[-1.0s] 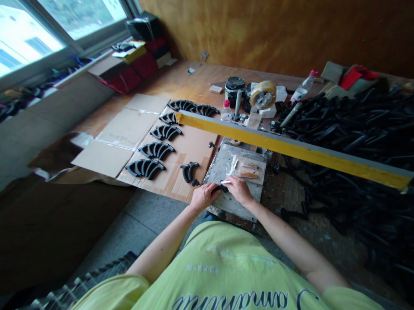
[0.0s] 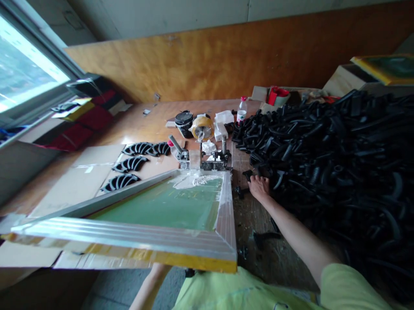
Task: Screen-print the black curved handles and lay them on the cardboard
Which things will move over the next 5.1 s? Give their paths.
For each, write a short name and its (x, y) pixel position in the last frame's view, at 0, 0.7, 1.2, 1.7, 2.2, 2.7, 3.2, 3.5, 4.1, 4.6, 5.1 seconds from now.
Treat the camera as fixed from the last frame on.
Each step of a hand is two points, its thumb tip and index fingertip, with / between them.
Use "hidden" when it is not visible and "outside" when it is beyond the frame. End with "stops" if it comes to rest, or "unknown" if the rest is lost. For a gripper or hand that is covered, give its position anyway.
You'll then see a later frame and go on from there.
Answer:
aluminium printing screen with yellow edge: (165, 211) (165, 211) (156, 212) (177, 241) (186, 231) (183, 235) (160, 213) (156, 210) (156, 210) (156, 210) (157, 245)
small wooden squeegee: (195, 159) (195, 159) (195, 159) (195, 159) (193, 210) (187, 200) (187, 168) stops
black curved handle: (185, 241) (212, 225) (204, 203) hidden hidden hidden (207, 203) (183, 223) (141, 228) hidden hidden
black curved handle: hidden hidden hidden hidden hidden hidden hidden hidden (241, 212) (192, 218) hidden
roll of tan packing tape: (202, 128) (202, 128) (202, 128) (202, 128) (202, 128) (202, 128) (202, 128) (202, 128) (202, 128) (202, 128) (191, 131)
left hand: (185, 241)/(183, 241) (218, 225)/(221, 220) (123, 199)/(141, 190) (156, 226)/(164, 212) (165, 222)/(171, 210) (162, 224)/(167, 210) (121, 192)/(144, 185) (176, 225)/(186, 228) (143, 230)/(144, 244) (127, 203)/(141, 202) (127, 210)/(150, 207)
right hand: (249, 183)/(252, 180) (237, 204)/(233, 199) (208, 208)/(202, 202) (207, 181)/(205, 166) (203, 208)/(198, 212) (196, 201)/(191, 196) (217, 196)/(220, 191) (185, 233)/(184, 229) (254, 215)/(254, 211) (215, 208)/(213, 204) unknown

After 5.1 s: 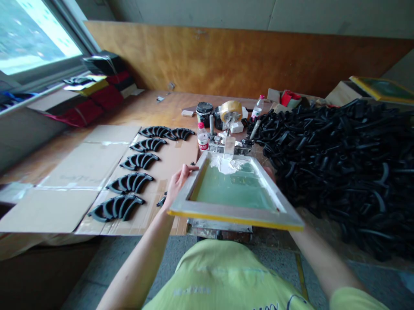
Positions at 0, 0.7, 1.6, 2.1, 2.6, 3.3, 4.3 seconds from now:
aluminium printing screen with yellow edge: (232, 185) (225, 196) (242, 161) (236, 156) (236, 156) (230, 192) (227, 196)
small wooden squeegee: (229, 146) (228, 179) (230, 143) (230, 143) (230, 143) (230, 143) (227, 180)
black curved handle: hidden hidden (229, 181) (197, 201) (157, 211) (154, 215) (154, 215)
left hand: (189, 166)/(198, 170) (200, 191)/(199, 184) (186, 151)/(195, 151) (195, 200)/(201, 206) (164, 208)/(163, 222) (193, 174)/(199, 175) (200, 191)/(198, 185)

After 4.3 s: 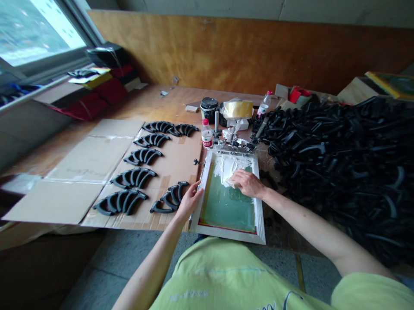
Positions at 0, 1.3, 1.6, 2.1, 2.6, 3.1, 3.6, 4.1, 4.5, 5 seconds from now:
aluminium printing screen with yellow edge: (230, 195) (248, 145) stops
small wooden squeegee: (232, 180) hidden hidden hidden hidden hidden (235, 139) stops
black curved handle: (166, 201) (166, 201) (166, 201) (163, 205) (161, 204) (161, 204) (155, 203) (166, 151) (168, 139) (172, 140)
black curved handle: (159, 208) (159, 208) (159, 208) (155, 212) (154, 211) (154, 210) (151, 209) (162, 154) (166, 141) (168, 142)
black curved handle: hidden (150, 222) (150, 222) (149, 218) (148, 218) (149, 217) (146, 216) (158, 156) (162, 142) (164, 143)
black curved handle: (172, 197) (172, 197) (172, 197) (169, 198) (168, 197) (168, 197) (163, 196) (175, 149) (177, 138) (178, 141)
black curved handle: (180, 190) (174, 194) (174, 192) (172, 189) (171, 189) (171, 190) (168, 188) (178, 146) (180, 137) (184, 141)
left hand: (203, 189)/(202, 183) (153, 215)/(166, 223) (154, 217)/(162, 229) (156, 213)/(165, 223) (156, 212)/(164, 222) (157, 212)/(165, 220) (156, 212)/(164, 220) (162, 178)/(167, 180) (169, 183)/(173, 182) (171, 182)/(170, 180)
right hand: (234, 180)/(229, 180) (177, 199)/(176, 195) (172, 202)/(178, 196) (171, 204)/(175, 195) (174, 196)/(177, 194) (181, 195)/(178, 194) (165, 215)/(163, 205) (168, 161)/(173, 155) (170, 149)/(174, 144) (219, 178)/(218, 173)

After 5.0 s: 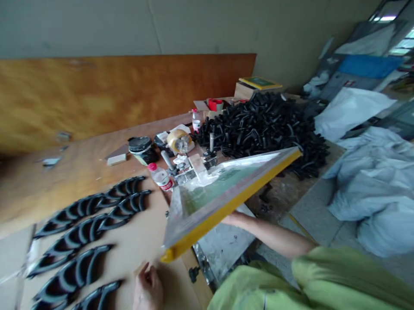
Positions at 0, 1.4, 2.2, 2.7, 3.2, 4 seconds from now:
aluminium printing screen with yellow edge: (223, 189) (223, 189) (223, 189) (223, 189) (224, 203) (224, 216)
small wooden squeegee: (198, 166) (198, 166) (198, 166) (198, 166) (198, 166) (222, 201)
black curved handle: hidden (267, 166) (233, 203) (225, 208) hidden hidden
left hand: (152, 266)/(148, 265) (191, 239)/(181, 241) (173, 254)/(168, 250) (170, 229)/(166, 226) (178, 228)/(189, 220) (199, 234)/(191, 229)
right hand: (207, 210)/(202, 207) (259, 170)/(259, 163) (220, 200)/(212, 201) (215, 207)/(206, 206) (240, 169)/(232, 172) (223, 200)/(223, 204)

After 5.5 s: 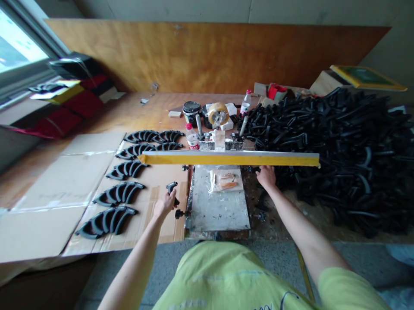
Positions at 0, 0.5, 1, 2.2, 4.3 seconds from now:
aluminium printing screen with yellow edge: (228, 158) (234, 156) (227, 193) (224, 196) (223, 195)
small wooden squeegee: (219, 141) (219, 141) (219, 141) (218, 151) (220, 138)
black curved handle: (172, 190) (161, 201) stops
black curved handle: (260, 171) (229, 177) hidden hidden (164, 203)
left hand: (180, 190)/(180, 199) (174, 165)/(179, 170) (184, 182)/(190, 180) (187, 185)/(190, 181) (193, 192)/(190, 184)
right hand: (255, 174)/(255, 171) (235, 179)/(230, 174) (244, 161)/(242, 157) (226, 151)/(223, 139) (229, 155)/(227, 143)

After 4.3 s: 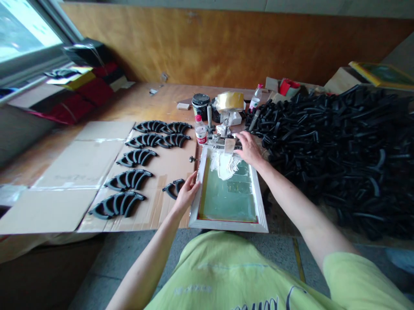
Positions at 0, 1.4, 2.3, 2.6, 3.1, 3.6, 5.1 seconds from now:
aluminium printing screen with yellow edge: (228, 188) (249, 146) (243, 147) (243, 147) (245, 145) (229, 188) (247, 151)
black curved handle: hidden (231, 173) (182, 188) (168, 192) (167, 192) stops
black curved handle: hidden hidden (268, 193) (261, 176) (228, 172) hidden (231, 172)
left hand: (201, 182)/(197, 174) (188, 141)/(197, 141) unknown
right hand: (237, 148)/(237, 137) (245, 166)/(245, 162) (272, 196)/(262, 193) (261, 180)/(261, 174) (234, 176)/(226, 172) (244, 148)/(244, 137) (241, 170)/(241, 166)

